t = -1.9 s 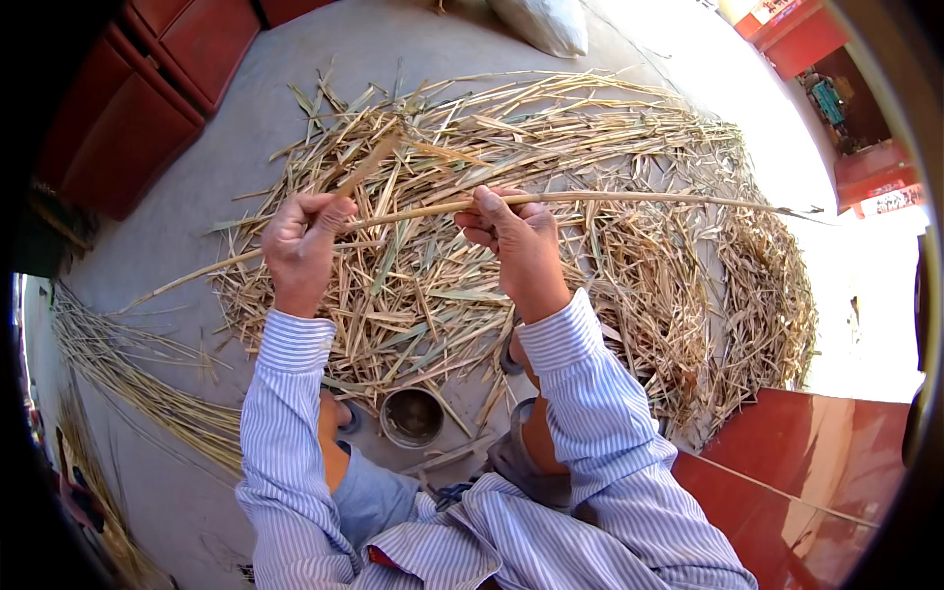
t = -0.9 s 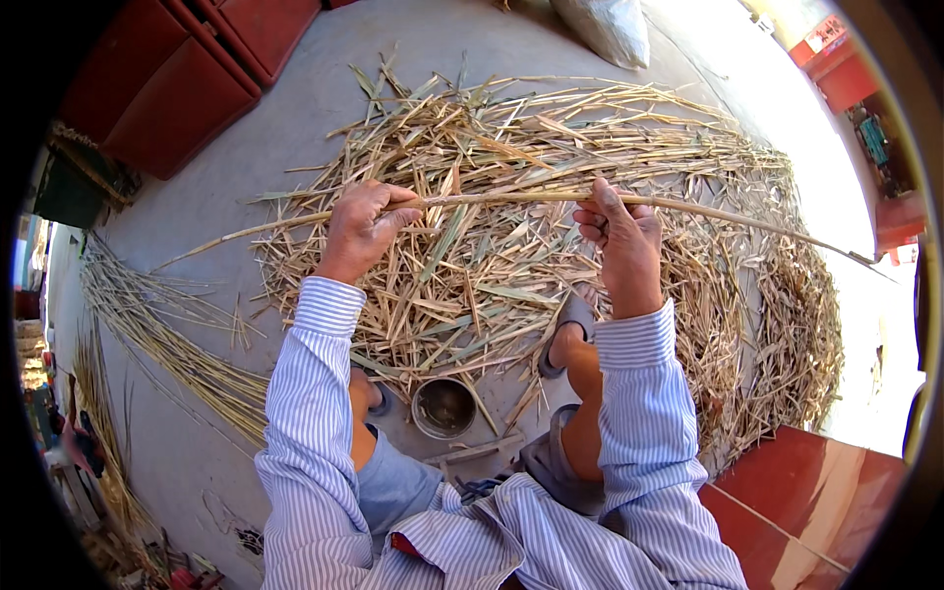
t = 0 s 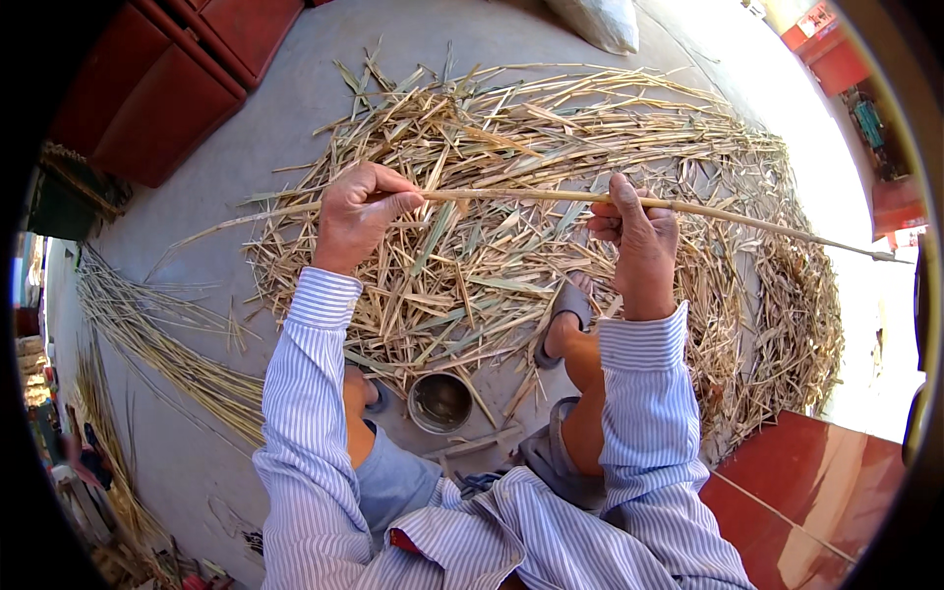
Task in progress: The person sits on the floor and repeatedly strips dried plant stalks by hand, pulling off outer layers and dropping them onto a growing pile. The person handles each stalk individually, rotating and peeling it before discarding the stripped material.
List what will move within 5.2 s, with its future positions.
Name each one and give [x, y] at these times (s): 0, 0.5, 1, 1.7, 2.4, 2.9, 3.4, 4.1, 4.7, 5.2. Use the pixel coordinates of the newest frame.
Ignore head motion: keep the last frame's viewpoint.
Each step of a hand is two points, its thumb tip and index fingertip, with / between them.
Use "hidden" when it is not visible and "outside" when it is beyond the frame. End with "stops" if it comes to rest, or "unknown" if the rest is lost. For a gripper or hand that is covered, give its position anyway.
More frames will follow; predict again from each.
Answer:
long thin dried reed stalk: [494, 193] [488, 192] [474, 181] [491, 187] [506, 200] [518, 200] [504, 189] [513, 186] [501, 194] [495, 194]
long dried leaf sheath: hidden hidden hidden hidden hidden hidden hidden [674, 192] [620, 180] [585, 165]
left hand: [419, 197]/[408, 187] [408, 204]/[389, 176] [336, 152]/[330, 148] [399, 213]/[391, 194] [481, 211]/[469, 200] [266, 154]/[273, 158] [469, 210]/[453, 188] [460, 202]/[444, 189] [482, 210]/[477, 188] [454, 211]/[441, 188]
right hand: [620, 179]/[612, 197] [627, 179]/[618, 179] [629, 180]/[621, 168] [613, 170]/[600, 169] [553, 194]/[544, 186] [584, 187]/[577, 185] [562, 174]/[552, 174] [577, 182]/[570, 174] [560, 185]/[545, 181] [567, 181]/[556, 186]

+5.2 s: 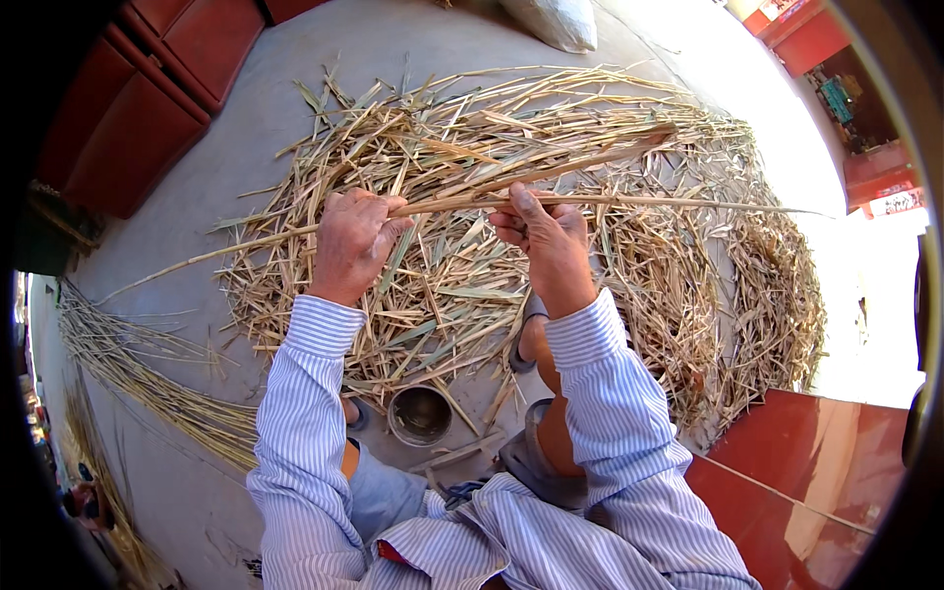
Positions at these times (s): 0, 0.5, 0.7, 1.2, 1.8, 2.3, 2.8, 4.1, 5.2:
long dried leaf sheath: [538, 170] [249, 93] [357, 170] hidden hidden hidden hidden hidden hidden
left hand: [411, 227]/[396, 205] [252, 169]/[257, 179] [319, 195]/[304, 193] [377, 229]/[375, 222] [357, 213]/[347, 206] [368, 229]/[349, 227] [355, 227]/[350, 225] [269, 182]/[273, 186] [368, 213]/[343, 195]
right hand: [521, 187]/[511, 193] [536, 188]/[530, 197] [540, 189]/[535, 191] [565, 183]/[559, 186] [583, 182]/[577, 182] [580, 174]/[572, 174] [583, 170]/[572, 174] [554, 192]/[543, 189] [575, 179]/[566, 184]

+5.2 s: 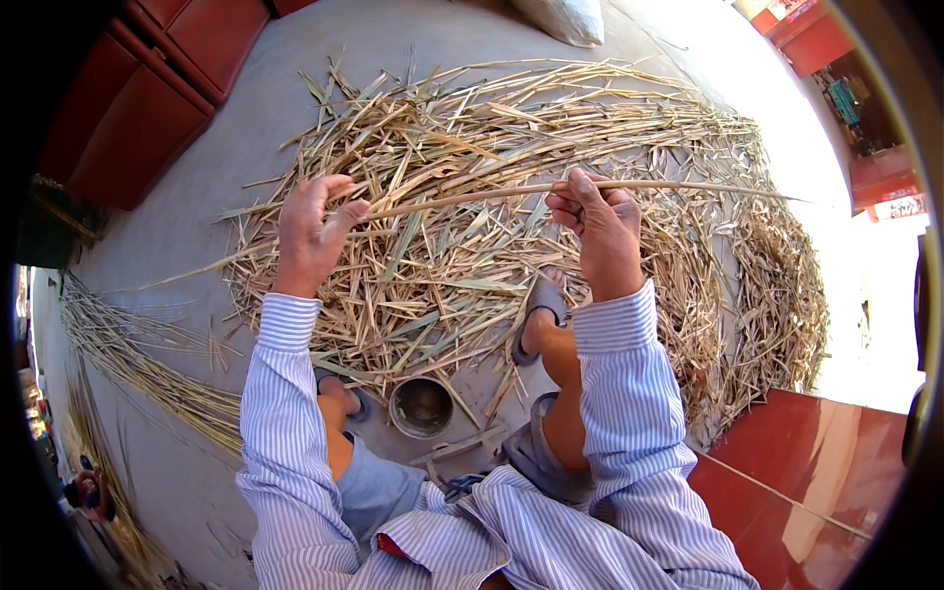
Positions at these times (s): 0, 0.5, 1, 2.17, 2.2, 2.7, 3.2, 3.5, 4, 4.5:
left hand: [372, 203]/[347, 184] [402, 220]/[391, 213] [368, 193]/[343, 180] [398, 213]/[390, 207] [397, 213]/[389, 207] [392, 207]/[384, 203] [390, 219]/[379, 214] [388, 224]/[378, 218] [395, 225]/[382, 221] [421, 226]/[408, 219]
right hand: [581, 171]/[572, 175] [562, 169]/[554, 179] [571, 172]/[560, 172] [521, 189]/[510, 198] [520, 192]/[510, 200] [634, 187]/[623, 179] [722, 189]/[708, 184] [628, 174]/[614, 167] [632, 165]/[624, 176] [608, 177]/[598, 185]

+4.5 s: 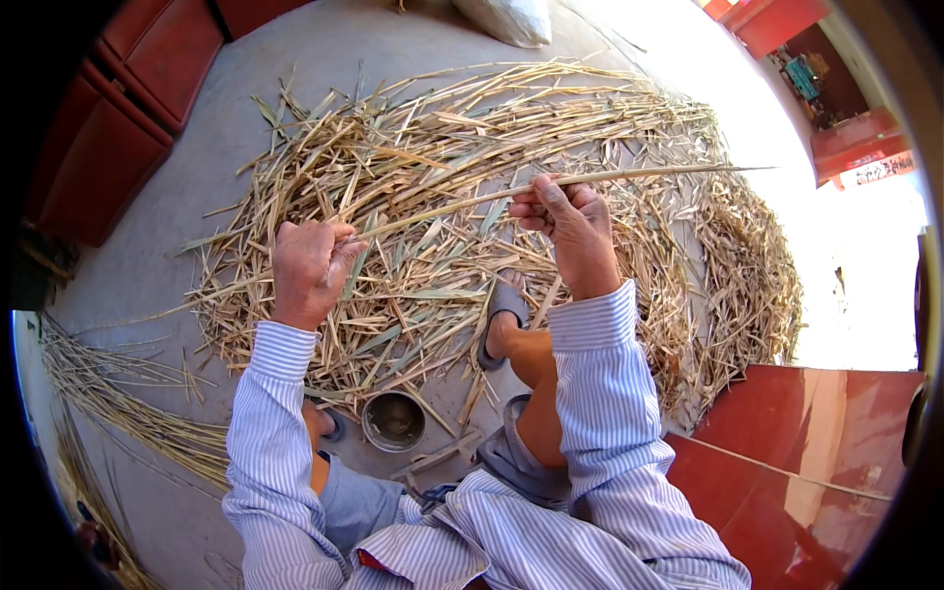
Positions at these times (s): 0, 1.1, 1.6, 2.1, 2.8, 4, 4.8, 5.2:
long thin dried reed stalk: [391, 226] [341, 205] [281, 269] [297, 262] [306, 246] [312, 249] [287, 249] [284, 264]
left hand: [361, 243]/[348, 238] [259, 246]/[254, 255] [327, 263]/[314, 252] [348, 260]/[333, 248] [308, 257]/[299, 246] [321, 259]/[315, 248] [280, 261]/[271, 261] [346, 252]/[332, 238]
right hand: [543, 175]/[534, 184] [619, 176]/[610, 176] [394, 207]/[381, 213] [386, 219]/[377, 226] [425, 190]/[419, 209] [401, 211]/[399, 211] [445, 180]/[435, 188] [413, 191]/[411, 209]

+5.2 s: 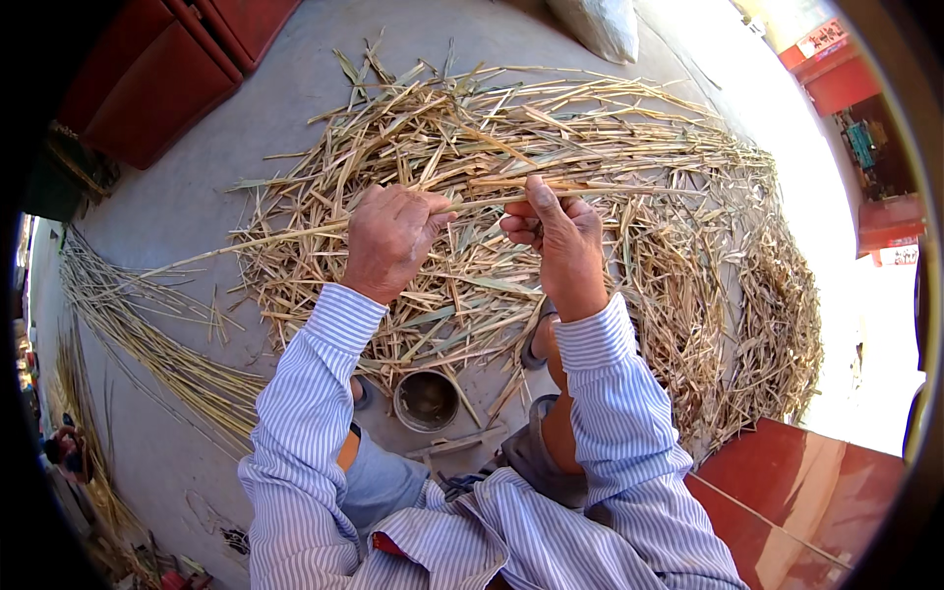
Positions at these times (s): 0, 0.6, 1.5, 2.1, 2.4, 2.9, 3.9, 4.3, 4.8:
long thin dried reed stalk: [383, 218] [402, 210] [386, 219] [395, 215] [381, 213] [370, 214] [407, 226] [277, 288] [134, 224]
pale dried husk strip: hidden [576, 187] [552, 204] [562, 209] [552, 198] [618, 169] hidden hidden hidden
left hand: [452, 221]/[444, 204] [324, 165]/[305, 160] [478, 216]/[468, 200] [338, 142]/[325, 138] [416, 213]/[409, 208] [410, 204]/[405, 208] [443, 228]/[431, 222] [385, 282]/[382, 277] [268, 193]/[249, 195]
right hand: [539, 179]/[526, 195] [549, 180]/[535, 188] [539, 183]/[510, 195] [559, 189]/[541, 194] [563, 183]/[542, 191] [645, 172]/[618, 168] [490, 210]/[504, 195] [708, 208]/[699, 201] [659, 173]/[646, 170]

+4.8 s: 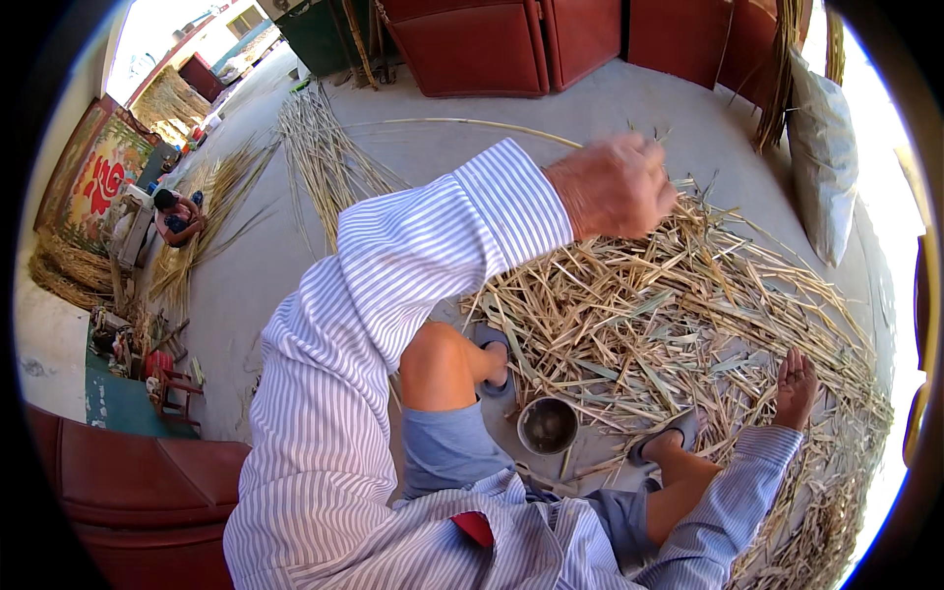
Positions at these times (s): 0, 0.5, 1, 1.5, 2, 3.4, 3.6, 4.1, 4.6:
thick dried reed stalk with husk: hidden hidden hidden hidden hidden [790, 344] [785, 337] [782, 328] [770, 324]
left hand: [638, 200]/[634, 192] [430, 283]/[425, 281] [409, 268]/[415, 254] [559, 406]/[557, 397] [530, 439]/[537, 430] [694, 303]/[711, 282] [672, 299]/[678, 282] [677, 293]/[680, 276] [680, 287]/[670, 275]
right hand: [809, 358]/[802, 352] [785, 338]/[781, 330] [761, 321]/[762, 318] [739, 374]/[741, 381] [685, 313]/[693, 309] [730, 299]/[721, 299] [750, 300]/[740, 300] [762, 303]/[752, 307] [758, 301]/[751, 292]

